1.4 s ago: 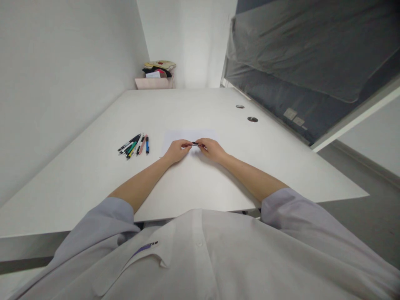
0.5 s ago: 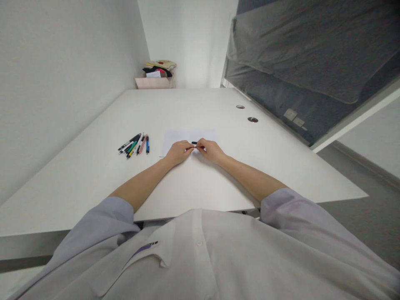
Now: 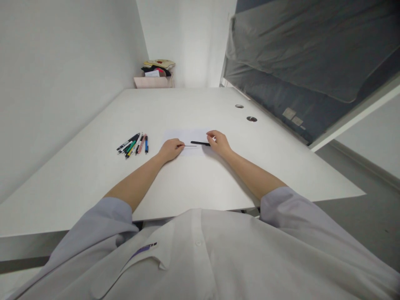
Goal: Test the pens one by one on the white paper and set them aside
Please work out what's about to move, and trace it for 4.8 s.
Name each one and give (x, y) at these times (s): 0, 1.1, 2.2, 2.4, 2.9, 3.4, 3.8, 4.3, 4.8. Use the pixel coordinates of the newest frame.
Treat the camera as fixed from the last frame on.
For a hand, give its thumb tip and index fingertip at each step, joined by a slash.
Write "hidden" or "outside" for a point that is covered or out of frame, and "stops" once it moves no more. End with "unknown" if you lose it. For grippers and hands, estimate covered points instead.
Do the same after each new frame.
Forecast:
right hand: (207, 137)/(204, 136) (211, 142)/(205, 142) (201, 148)/(197, 147) (201, 147)/(197, 146) (201, 146)/(199, 144) (200, 147)/(197, 146) stops

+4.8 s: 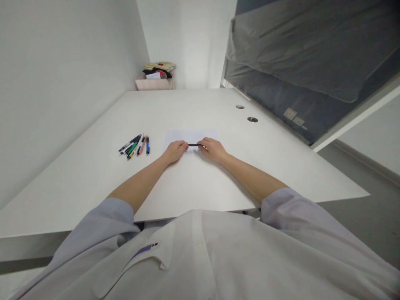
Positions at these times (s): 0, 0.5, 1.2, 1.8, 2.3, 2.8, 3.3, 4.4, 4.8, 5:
black pen: (197, 145) (197, 145) (198, 145) (198, 145) (196, 141) (200, 138) (208, 140) (217, 137) (223, 135) (216, 140)
left hand: (187, 143)/(187, 151) (188, 145)/(188, 149) (188, 146)/(189, 150) (188, 147)/(189, 147) (184, 145)/(185, 144) (188, 147)/(188, 147) (194, 150)/(194, 149) (189, 151)/(189, 147) stops
right hand: (200, 147)/(196, 145) (200, 147)/(196, 145) (200, 147)/(197, 145) (200, 146)/(197, 146) (204, 140)/(204, 140) (211, 128)/(206, 132) (194, 147)/(195, 147) (208, 143)/(211, 144) (209, 137)/(212, 139) (203, 140)/(203, 143)

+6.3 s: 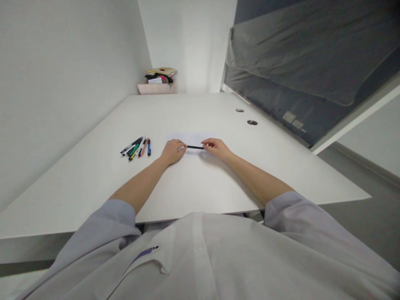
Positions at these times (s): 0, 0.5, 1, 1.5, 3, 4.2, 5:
black pen: (198, 148) (197, 150) (235, 133) (249, 139) stops
blue pen with black grip: (149, 148) (149, 148) (149, 148) (149, 148) (149, 148) hidden (191, 142)
left hand: (185, 148)/(186, 147) (186, 147)/(188, 146) (183, 149)/(182, 146) (181, 149)/(181, 146) (181, 150)/(180, 146) (154, 145)/(154, 147) (187, 154)/(190, 138)
right hand: (203, 147)/(200, 145) (199, 153)/(194, 151) (236, 136)/(232, 136) (250, 141)/(246, 140) (211, 148)/(210, 146) (214, 146)/(211, 146) (204, 147)/(200, 144)

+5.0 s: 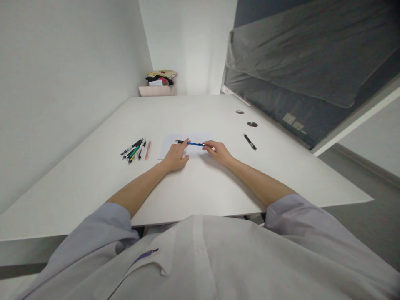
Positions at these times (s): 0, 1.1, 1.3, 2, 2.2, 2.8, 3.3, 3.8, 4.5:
left hand: (187, 156)/(190, 139) (183, 146)/(180, 146) stops
right hand: (204, 148)/(200, 146) (206, 145)/(209, 145) (206, 145)/(209, 145) stops

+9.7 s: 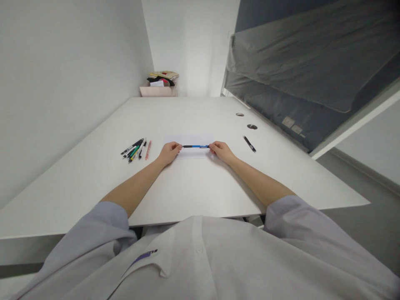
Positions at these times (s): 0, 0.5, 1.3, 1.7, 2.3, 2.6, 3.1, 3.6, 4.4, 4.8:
left hand: (183, 146)/(181, 150) (185, 150)/(185, 149) stops
right hand: (207, 144)/(210, 150) (205, 151)/(202, 149) stops

